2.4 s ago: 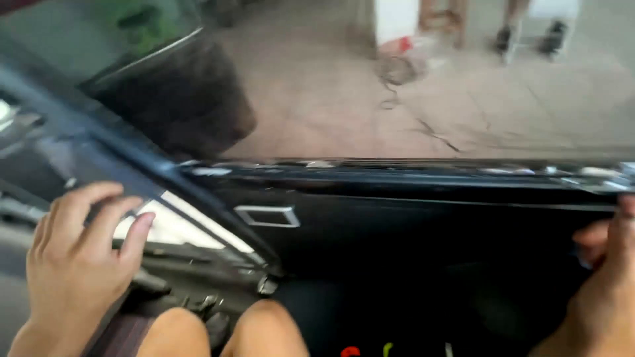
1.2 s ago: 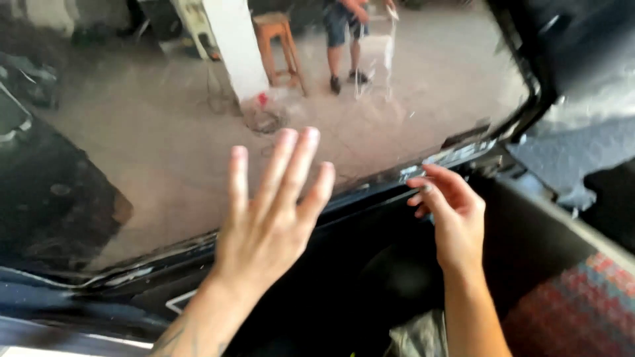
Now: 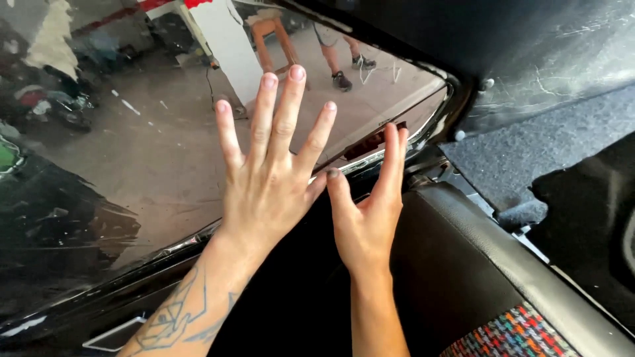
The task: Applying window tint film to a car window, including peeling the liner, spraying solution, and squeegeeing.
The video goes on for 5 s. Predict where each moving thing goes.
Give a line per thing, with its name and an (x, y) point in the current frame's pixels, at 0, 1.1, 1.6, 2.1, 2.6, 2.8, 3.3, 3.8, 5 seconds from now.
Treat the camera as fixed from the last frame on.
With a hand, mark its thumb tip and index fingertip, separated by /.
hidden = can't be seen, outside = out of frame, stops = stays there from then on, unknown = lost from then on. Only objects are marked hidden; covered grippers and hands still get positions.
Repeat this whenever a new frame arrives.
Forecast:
left hand: (328, 162)/(334, 100) (316, 143)/(334, 90) (320, 144)/(333, 91) (370, 161)/(365, 106) (398, 135)/(411, 99) (416, 136)/(425, 107) (419, 147)/(427, 119) (433, 147)/(432, 117) (334, 184)/(353, 142)
right hand: (337, 172)/(392, 126) (325, 161)/(408, 122) (326, 158)/(406, 122) (390, 182)/(442, 150) (431, 223)/(482, 188) (441, 224)/(483, 192) (437, 222)/(474, 191) (441, 223)/(478, 193) (504, 250)/(552, 219)

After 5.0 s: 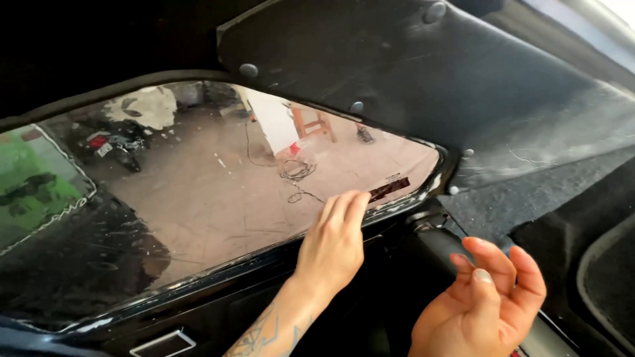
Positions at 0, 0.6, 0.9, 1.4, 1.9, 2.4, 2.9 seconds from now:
left hand: (353, 223)/(369, 192) (410, 204)/(419, 156) (426, 201)/(437, 155) (425, 202)/(440, 168) (378, 227)/(399, 198) (343, 250)/(367, 211) (307, 263)/(331, 231)
right hand: (480, 278)/(516, 257) (489, 281)/(527, 259) (488, 283)/(529, 260) (484, 281)/(524, 257) (480, 280)/(517, 257) stops

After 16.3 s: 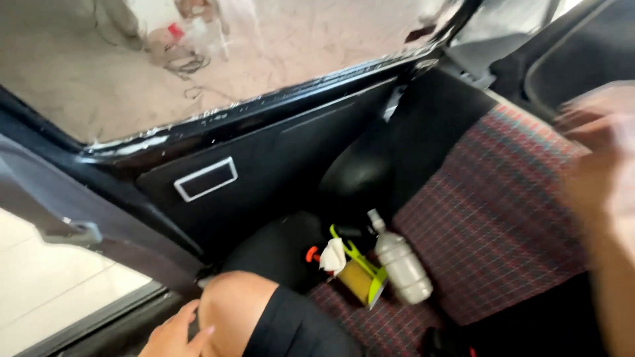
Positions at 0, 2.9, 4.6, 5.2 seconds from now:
translucent white spray bottle: (401, 264) (443, 214) hidden hidden
lime green long-handled squeegee: (363, 266) (363, 266) (296, 210) outside
left hand: (212, 330)/(199, 302) (214, 325)/(201, 299) (266, 229)/(185, 194) outside
right hand: (542, 153)/(566, 137) (441, 172)/(447, 173) (290, 219)/(276, 218) outside

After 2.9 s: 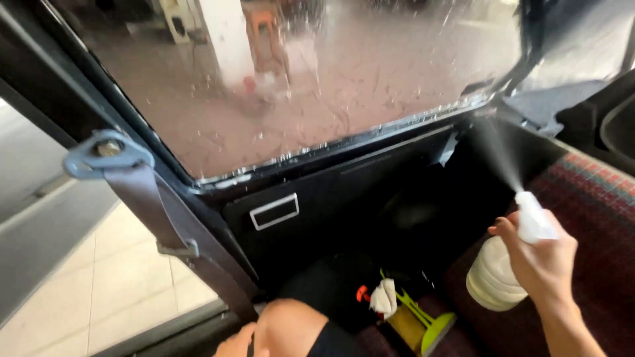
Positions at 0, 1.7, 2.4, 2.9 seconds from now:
lime green long-handled squeegee: (423, 318) (366, 244) outside (348, 124)
left hand: (266, 349)/(256, 322) (328, 260)/(262, 223) (187, 54)/outside (179, 48)/outside
right hand: (501, 220)/(509, 222) (351, 252)/(337, 250) outside/(378, 15) (336, 147)/(336, 140)

